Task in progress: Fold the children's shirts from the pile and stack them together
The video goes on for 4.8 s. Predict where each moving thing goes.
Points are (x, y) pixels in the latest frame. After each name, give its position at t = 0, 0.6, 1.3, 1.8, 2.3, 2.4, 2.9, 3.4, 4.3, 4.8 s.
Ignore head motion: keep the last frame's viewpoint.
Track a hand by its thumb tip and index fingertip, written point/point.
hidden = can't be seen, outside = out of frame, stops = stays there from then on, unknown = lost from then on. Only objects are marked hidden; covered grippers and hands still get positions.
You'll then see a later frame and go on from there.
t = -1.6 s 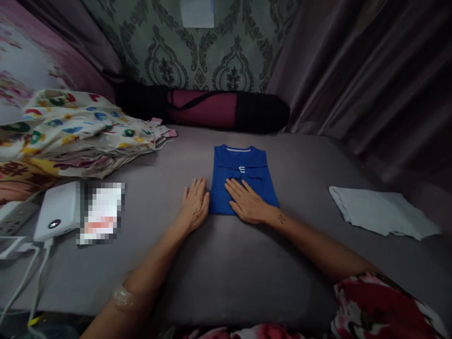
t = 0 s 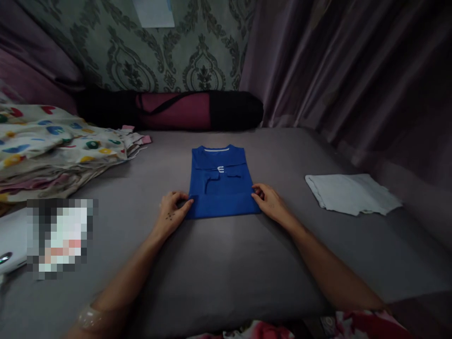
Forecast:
blue child's shirt: (222, 183) (222, 181) (222, 179) (222, 179) (225, 210) (226, 217) (225, 199) (223, 189) stops
left hand: (191, 199)/(189, 199) (204, 217)/(207, 206) (193, 212)/(204, 200) (186, 209)/(203, 197) (175, 252)/(202, 236) (170, 262)/(198, 246) (192, 198)/(195, 199) (194, 176)/(197, 176) (193, 173)/(191, 176) (194, 172)/(192, 175)
right hand: (254, 193)/(250, 188) (242, 214)/(236, 201) (258, 207)/(241, 191) (262, 205)/(242, 193) (281, 242)/(254, 230) (286, 251)/(256, 240) (255, 192)/(249, 193) (248, 172)/(249, 175) stops

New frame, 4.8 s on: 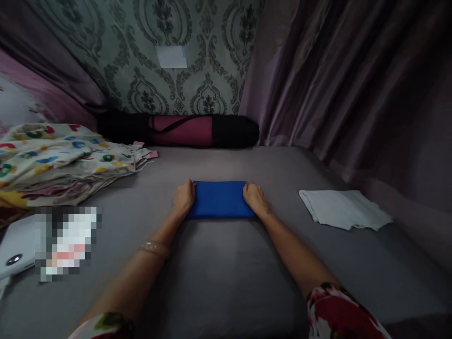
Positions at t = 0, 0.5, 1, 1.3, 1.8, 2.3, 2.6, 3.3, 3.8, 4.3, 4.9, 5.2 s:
left hand: (195, 184)/(194, 187) (215, 192)/(214, 186) (217, 195)/(211, 184) (212, 192)/(202, 182) (203, 191)/(197, 183) (187, 193)/(185, 186) (187, 193)/(184, 186) (186, 193)/(185, 186) (186, 193)/(184, 186) (181, 191)/(182, 185) (185, 192)/(184, 187) (198, 188)/(195, 180)
right hand: (247, 185)/(248, 188) (230, 188)/(226, 182) (221, 195)/(223, 184) (225, 192)/(231, 182) (234, 189)/(241, 181) (230, 192)/(235, 182) (216, 196)/(221, 185) (206, 196)/(211, 186) (195, 197)/(201, 185) (187, 196)/(190, 184) (215, 188)/(218, 178) (230, 191)/(236, 181)

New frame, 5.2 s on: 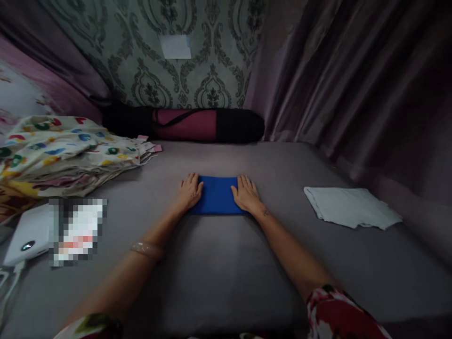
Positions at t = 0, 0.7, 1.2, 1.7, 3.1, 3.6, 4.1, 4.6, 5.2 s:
blue child's shirt: (218, 195) (223, 195) (232, 197) (240, 202) (227, 191) (228, 191) (225, 190) (225, 190) (222, 190)
left hand: (202, 183)/(199, 175) (207, 184)/(207, 181) (215, 182)/(218, 181) (210, 197)/(213, 192) (185, 205)/(194, 207) (216, 189)/(216, 182) (220, 196)/(216, 183) (207, 198)/(199, 185) (197, 199)/(193, 183)

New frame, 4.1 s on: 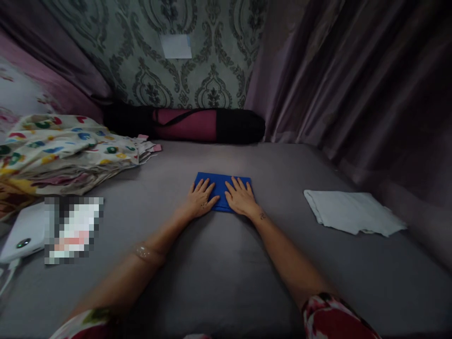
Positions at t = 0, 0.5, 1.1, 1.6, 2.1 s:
left hand: (218, 197)/(213, 184) (204, 199)/(197, 186) (194, 200)/(191, 184) (179, 195)/(184, 180) (180, 194)/(186, 180)
right hand: (226, 193)/(227, 182) (212, 188)/(218, 176) (200, 183)/(206, 174) (190, 185)/(197, 174) (193, 182)/(198, 173)

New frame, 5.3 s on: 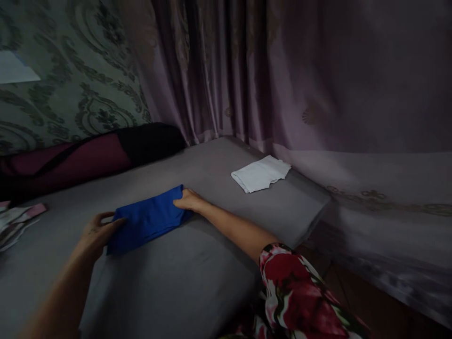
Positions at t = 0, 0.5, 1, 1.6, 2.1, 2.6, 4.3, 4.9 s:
blue child's shirt: (147, 219) (159, 212) (235, 176) (270, 165) (270, 164) (266, 168) (248, 172) (248, 172)
right hand: (175, 205)/(177, 205) (182, 202)/(186, 187) (256, 169)/(249, 161) (284, 160)/(273, 153) (283, 159)/(273, 153) (282, 164)/(275, 158) (193, 191)/(195, 183) (147, 228)/(148, 214)

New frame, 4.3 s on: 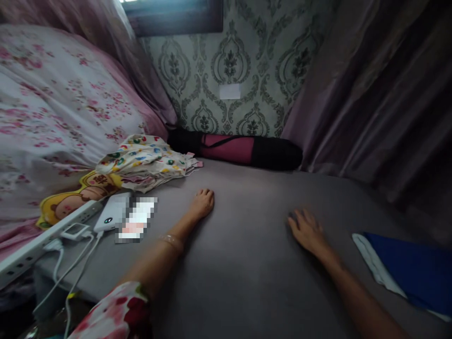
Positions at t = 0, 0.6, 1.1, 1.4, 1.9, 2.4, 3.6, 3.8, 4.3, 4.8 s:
white shirt with colorful print: (144, 155) (144, 155) (149, 156) (152, 156) (203, 174) (229, 196) (272, 224) (272, 223) (265, 220) (266, 220)
left hand: (213, 197)/(215, 195) (158, 177)/(157, 180) unknown
right hand: (292, 219)/(295, 212) (243, 220)/(246, 209) (243, 220)/(246, 209) (243, 220)/(246, 209) (244, 220)/(246, 209) (235, 218)/(246, 196) (310, 217)/(317, 224) (300, 210)/(294, 207) (283, 198)/(276, 198) (287, 196)/(285, 198)

